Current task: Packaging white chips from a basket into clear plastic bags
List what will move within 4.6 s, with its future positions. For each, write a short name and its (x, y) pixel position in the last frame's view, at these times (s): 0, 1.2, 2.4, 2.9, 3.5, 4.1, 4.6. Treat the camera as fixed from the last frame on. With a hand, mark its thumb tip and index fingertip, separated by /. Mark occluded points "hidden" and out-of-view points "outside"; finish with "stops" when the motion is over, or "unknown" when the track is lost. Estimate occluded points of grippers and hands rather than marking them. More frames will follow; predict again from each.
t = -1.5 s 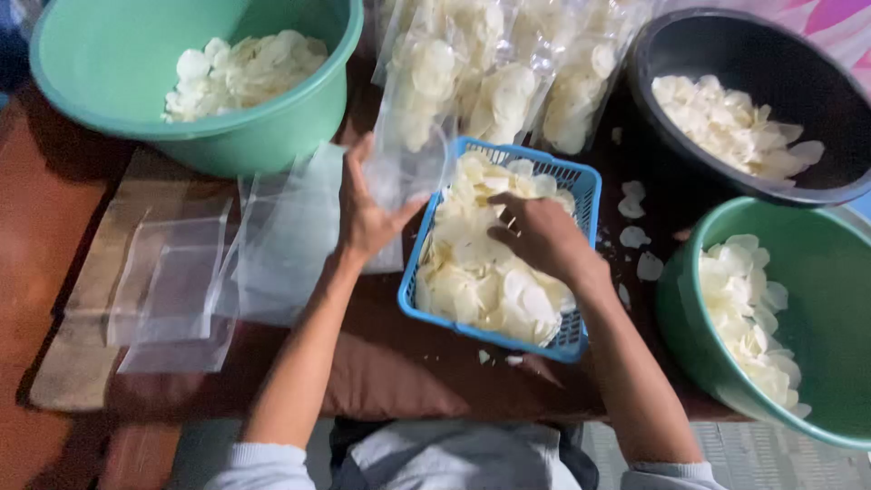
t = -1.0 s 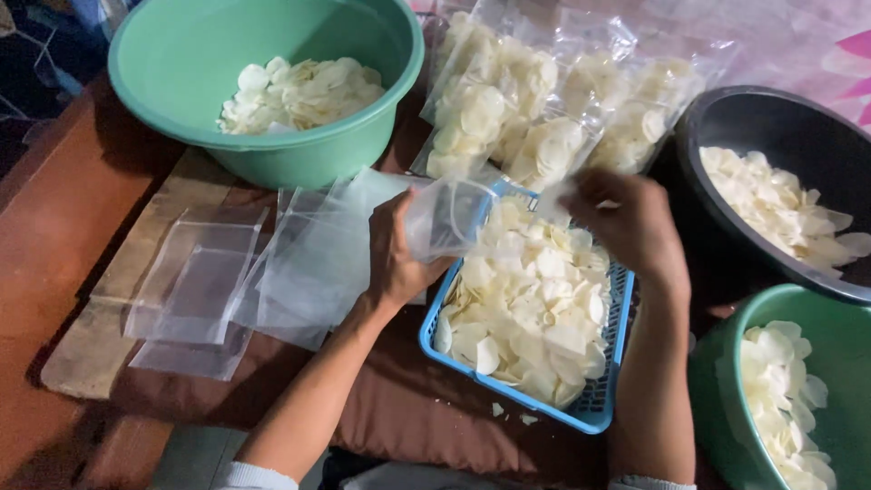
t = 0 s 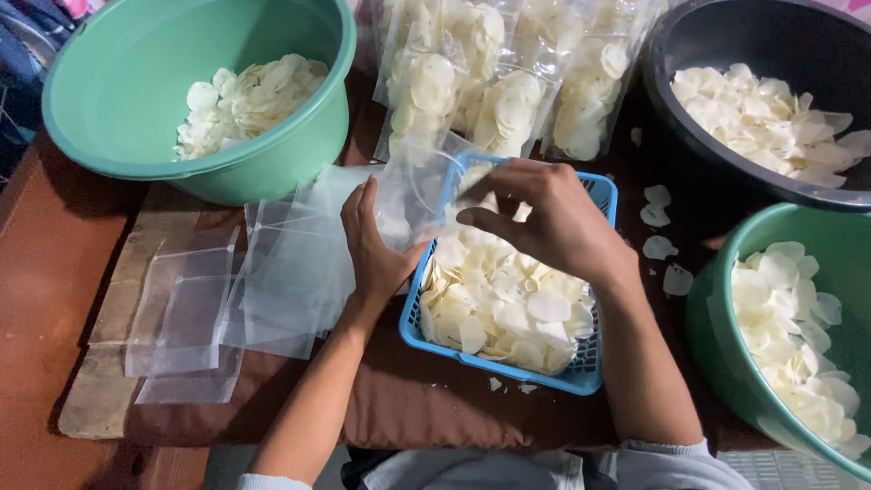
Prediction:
left hand: (433, 234)/(376, 178) (430, 229)/(387, 186) stops
right hand: (471, 215)/(473, 207) (541, 189)/(535, 187) (519, 230)/(525, 229) (517, 161)/(531, 139) (487, 176)/(486, 167) (529, 207)/(523, 205) (480, 191)/(481, 171)

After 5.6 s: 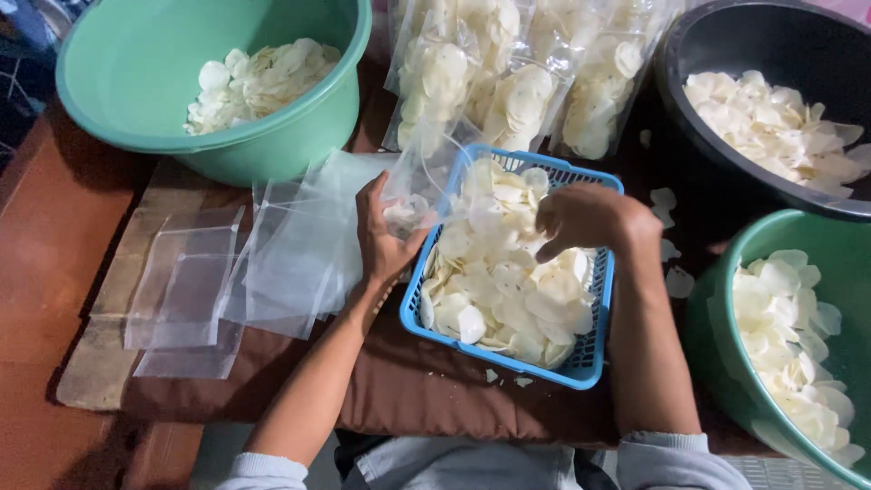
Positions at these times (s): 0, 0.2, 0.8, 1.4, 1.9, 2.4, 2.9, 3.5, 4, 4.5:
right hand: (532, 261)/(548, 234) (515, 242)/(526, 237) (524, 134)/(544, 116) (519, 231)/(520, 225) (564, 126)/(581, 107) (521, 177)/(528, 166) (536, 230)/(537, 220) (503, 151)/(508, 133) (503, 194)/(483, 183) (515, 167)/(522, 140)

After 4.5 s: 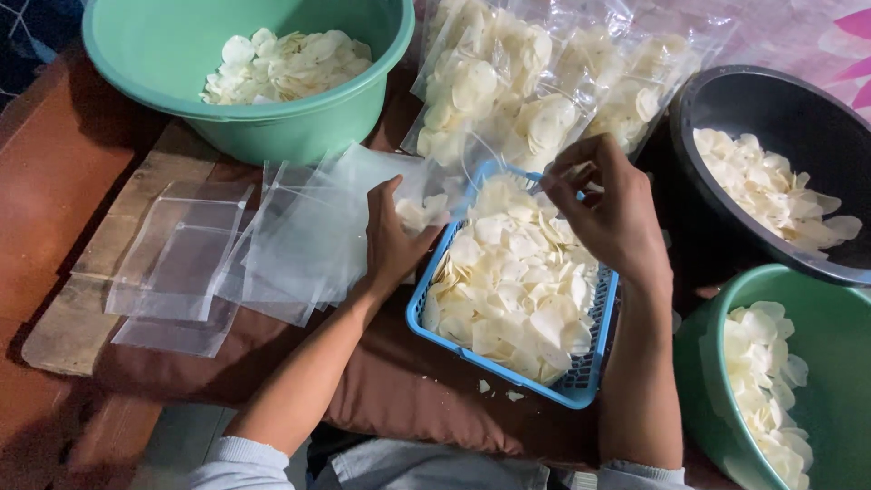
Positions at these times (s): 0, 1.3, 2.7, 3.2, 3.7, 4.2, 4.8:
right hand: (548, 187)/(558, 163) (534, 156)/(532, 154) (571, 186)/(561, 166) (547, 162)/(555, 148) (525, 244)/(537, 237) (613, 141)/(620, 139) (532, 247)/(531, 225)

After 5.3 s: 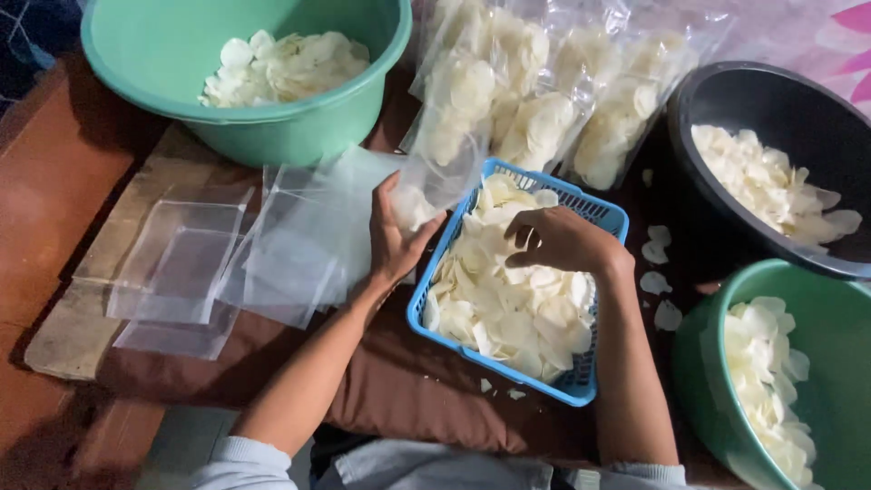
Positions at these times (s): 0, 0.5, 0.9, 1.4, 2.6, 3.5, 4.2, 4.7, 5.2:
clear plastic bag: (438, 170) (455, 186) (460, 191) stops
right hand: (515, 262)/(518, 243) (541, 192)/(544, 180) (526, 158)/(534, 172) (508, 257)/(529, 252) (548, 176)/(549, 171) (571, 149)/(584, 148) (534, 241)/(531, 207) (554, 211)/(550, 213) (520, 177)/(526, 164)

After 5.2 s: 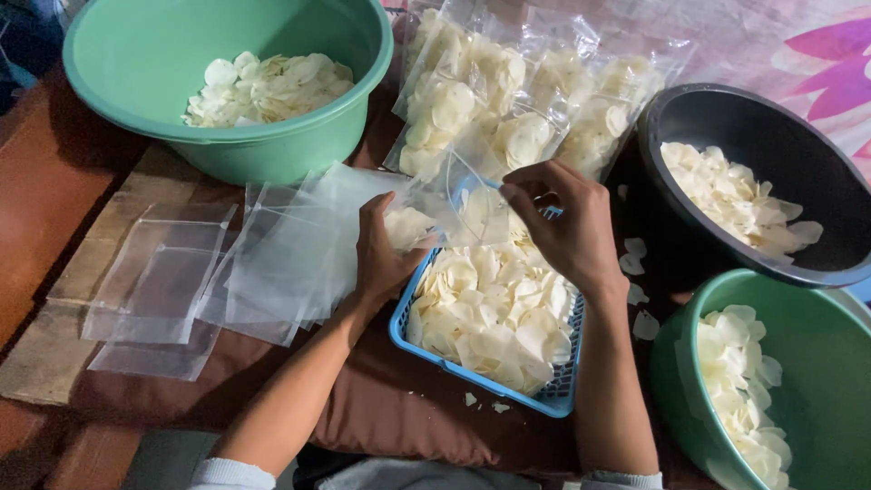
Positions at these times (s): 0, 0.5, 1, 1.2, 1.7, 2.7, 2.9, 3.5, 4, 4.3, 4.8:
white chip: hidden hidden (542, 158) (559, 140) hidden hidden hidden hidden hidden hidden hidden
white chip: hidden hidden hidden hidden hidden (572, 175) (568, 151) hidden hidden hidden hidden
right hand: (501, 191)/(506, 179) (487, 265)/(497, 263) (569, 156)/(587, 137) (596, 149)/(621, 138) (516, 199)/(527, 219) (564, 206)/(586, 155) (548, 165)/(608, 114) (521, 175)/(516, 160) (519, 291)/(508, 264) (532, 219)/(524, 206) (516, 179)/(515, 155)

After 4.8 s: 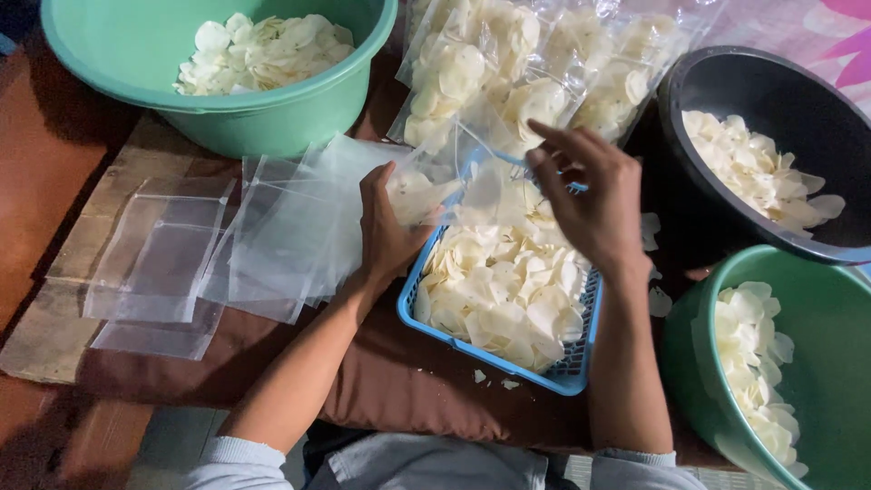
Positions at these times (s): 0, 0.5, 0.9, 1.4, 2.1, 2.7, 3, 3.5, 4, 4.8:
clear plastic bag: (442, 177) (410, 143) (447, 171) (452, 175) (452, 178) (437, 163) (441, 148) (445, 156) (450, 175) (454, 179)
white chip: hidden hidden (551, 166) (549, 126) (549, 129) hidden hidden hidden hidden hidden
white chip: hidden hidden hidden hidden hidden hidden hidden hidden (538, 173) (488, 195)
right hand: (528, 153)/(527, 126) (549, 242)/(552, 228) (562, 196)/(564, 192) (539, 141)/(534, 142) (560, 139)/(547, 130) (556, 149)/(556, 131) (521, 228)/(519, 205) (484, 247)/(492, 240) (548, 190)/(552, 153) (514, 166)/(522, 117)

